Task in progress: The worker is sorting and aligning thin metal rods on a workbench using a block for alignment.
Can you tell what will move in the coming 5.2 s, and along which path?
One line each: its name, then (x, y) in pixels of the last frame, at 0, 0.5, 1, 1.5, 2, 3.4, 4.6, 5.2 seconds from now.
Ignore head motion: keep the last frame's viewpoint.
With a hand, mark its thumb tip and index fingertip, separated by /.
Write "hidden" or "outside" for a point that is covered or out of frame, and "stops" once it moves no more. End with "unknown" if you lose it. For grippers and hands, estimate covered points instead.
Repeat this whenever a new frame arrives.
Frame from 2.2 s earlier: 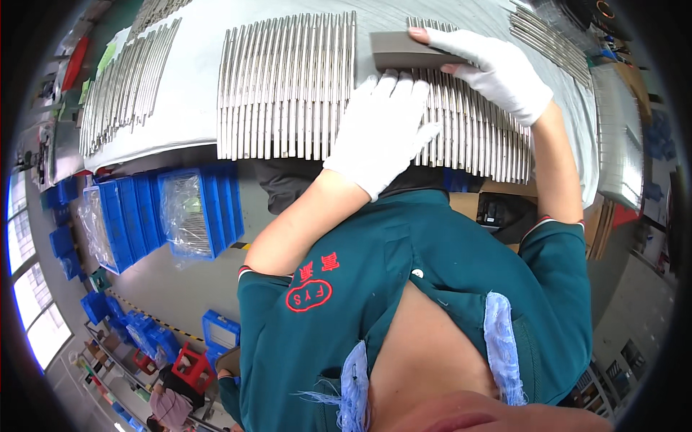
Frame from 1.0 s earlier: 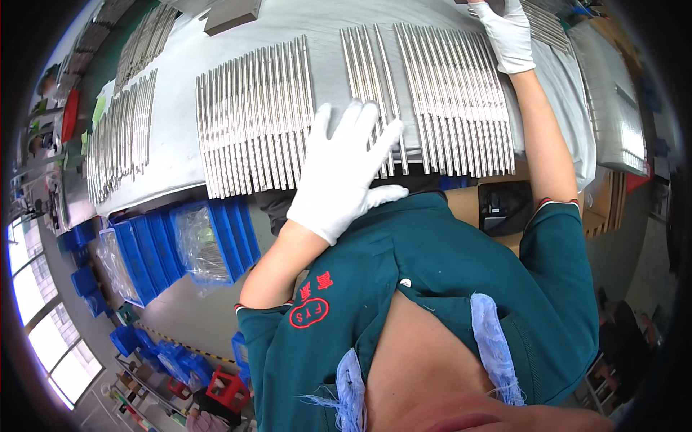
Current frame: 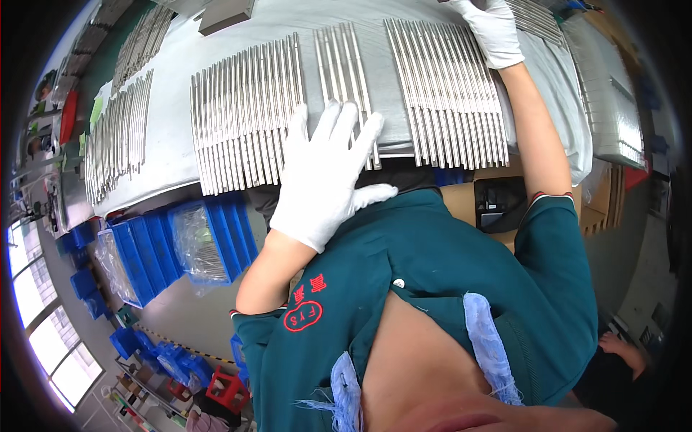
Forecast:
dark grey rectangular block: (463, 2) (465, 57) (423, 51) (405, 38) (462, 41) (463, 59) (471, 32) (446, 38)
left hand: (390, 191)/(378, 118) (439, 171)/(411, 91) (440, 168)/(415, 90) (439, 168)/(417, 96) (412, 154)/(423, 104) (442, 169)/(429, 101) (458, 148)/(436, 88) (453, 150)/(431, 96)
right hand: outside (489, 70)/(468, 29) (460, 65)/(429, 32) (436, 62)/(414, 17) (489, 67)/(484, 21) (493, 78)/(469, 38) (501, 43)/(477, 7) (474, 44)/(444, 11)

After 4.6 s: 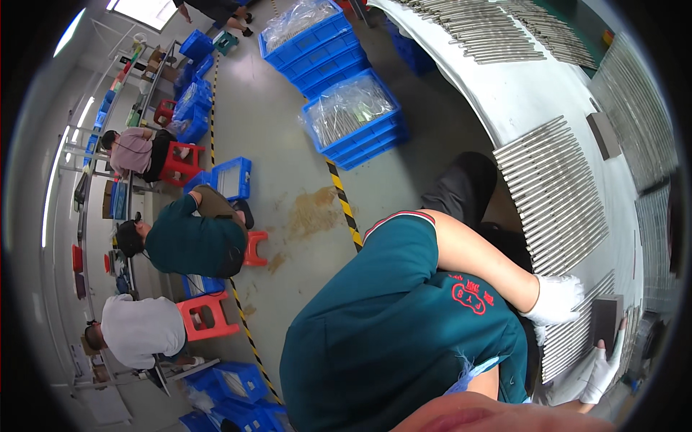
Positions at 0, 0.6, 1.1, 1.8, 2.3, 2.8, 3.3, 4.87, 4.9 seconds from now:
dark grey rectangular block: (607, 322) (600, 306) (627, 315) (642, 316) (629, 320) (625, 327) (625, 325) (637, 315) (637, 315)
wide row of thin metal rods: (551, 197) (551, 197) (551, 197) (551, 197) (551, 197) (551, 197) (551, 197) (557, 215) (557, 215)
left hand: (534, 342)/(572, 312) (533, 340)/(567, 311) (533, 341)/(568, 313) (534, 338)/(569, 318) (515, 347)/(565, 341) (512, 322)/(559, 313) (514, 341)/(561, 335) (505, 253)/(549, 210) (503, 249)/(547, 206)
right hand: (604, 345)/(623, 320) (600, 327)/(618, 299) (621, 336)/(642, 319) (630, 322)/(646, 327) (622, 320)/(645, 329) stops

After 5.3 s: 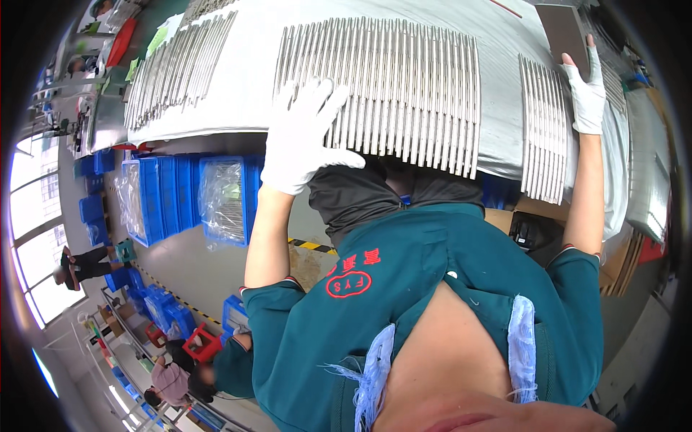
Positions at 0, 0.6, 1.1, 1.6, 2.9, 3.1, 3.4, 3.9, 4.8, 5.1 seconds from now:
dark grey rectangular block: (563, 36) (563, 35) (563, 36) (514, 26) (331, 46) (350, 45) (343, 43) (322, 46) (415, 39) (413, 45)
left hand: (363, 165)/(340, 89) (339, 153)/(311, 83) (332, 133)/(302, 80) (330, 109)/(298, 74) (329, 148)/(333, 112) (332, 150)/(334, 112) (333, 150)/(333, 111) (337, 148)/(329, 111) (337, 150)/(327, 109) (326, 120)/(301, 84)
right hand: (566, 56)/(586, 37) (563, 54)/(582, 35) (564, 55)/(582, 36) (530, 56)/(537, 15) (369, 56)/(329, 27) (369, 53)/(329, 20) (397, 49)/(352, 19) (362, 57)/(326, 25) (449, 62)/(426, 17) (450, 70)/(424, 26)

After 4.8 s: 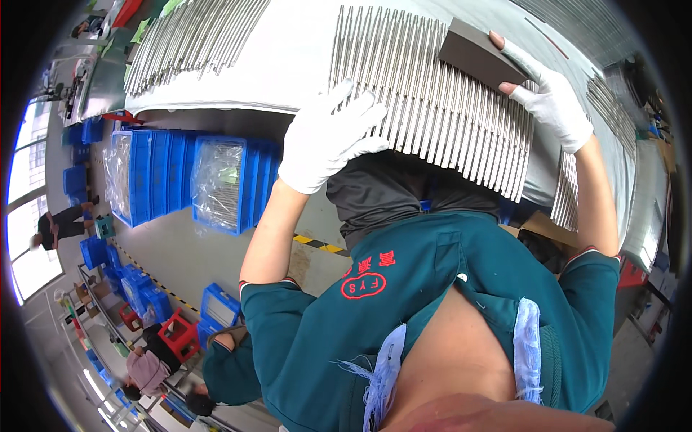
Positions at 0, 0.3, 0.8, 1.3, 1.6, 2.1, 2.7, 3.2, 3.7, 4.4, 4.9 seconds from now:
dark grey rectangular block: (479, 56) (477, 61) (446, 52) (422, 40) (441, 48) (440, 18) (533, 44) (540, 79) (537, 93) (565, 81) (584, 62)
left hand: (382, 151)/(380, 105) (374, 116)/(354, 72) (381, 115)/(371, 70) (383, 112)/(373, 69) (389, 106)/(380, 67) (388, 106)/(371, 60) (368, 147)/(334, 124) (351, 127)/(344, 114) (375, 147)/(363, 128) (395, 146)/(379, 119) (387, 184)/(401, 173)
right hand: (506, 87)/(495, 39) (506, 95)/(492, 47) (465, 72)/(436, 22) (466, 67)/(445, 32) (474, 65)/(447, 21) (471, 41)/outside (548, 85)/(564, 33) (553, 131)/(571, 56) (554, 149)/(569, 67) (575, 128)/(596, 71) (597, 103)/(610, 61)

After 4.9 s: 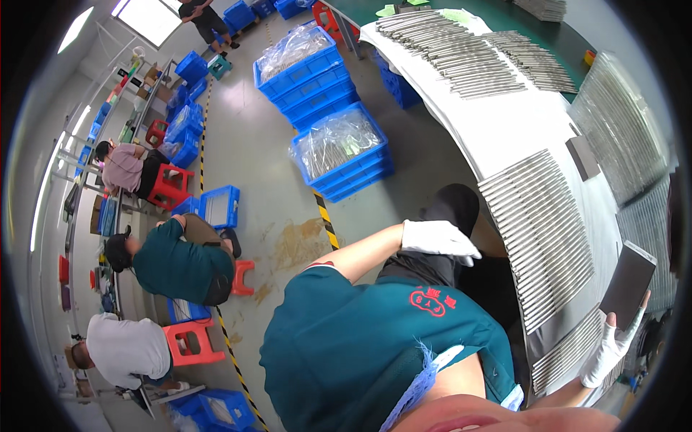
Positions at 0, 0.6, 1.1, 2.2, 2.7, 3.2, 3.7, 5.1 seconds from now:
dark grey rectangular block: (627, 284) (633, 274) (619, 276) (623, 289) (620, 280) (626, 314) (618, 304) (612, 313)
narrower row of thin metal rods: (568, 351) (568, 351) (568, 351) (568, 351) (568, 351) (570, 345) (566, 333) (564, 329)
left hand: (468, 254)/(476, 259) (523, 320)/(522, 328) (523, 324)/(515, 331) (496, 291)/(537, 251) (497, 295)/(540, 253) (504, 383)/(548, 372) (503, 377)/(546, 369) (509, 360)/(553, 338)
right hand: (616, 312)/(643, 295) (627, 295)/(646, 284) (612, 295)/(634, 285) (614, 299)/(639, 296) (608, 293)/(632, 289) (626, 306)/(648, 315) (620, 298)/(643, 299) (633, 303)/(638, 289)

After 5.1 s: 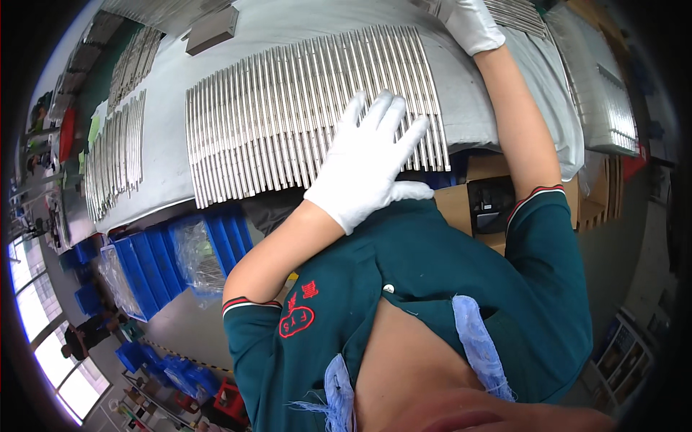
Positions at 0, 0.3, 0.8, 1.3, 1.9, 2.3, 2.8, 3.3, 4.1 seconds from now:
wide row of thin metal rods: (283, 122) (286, 118) (288, 117) (288, 117) (269, 122) stops
narrower row of thin metal rods: (414, 97) (425, 92) (425, 91) (438, 88) (459, 94) stops
left hand: (426, 192)/(420, 120) (442, 209)/(458, 136) (438, 212)/(459, 139) (457, 212)/(487, 147) (416, 198)/(436, 129) (396, 202)/(415, 135) (418, 208)/(433, 138) (376, 202)/(369, 122) (349, 202)/(338, 129)

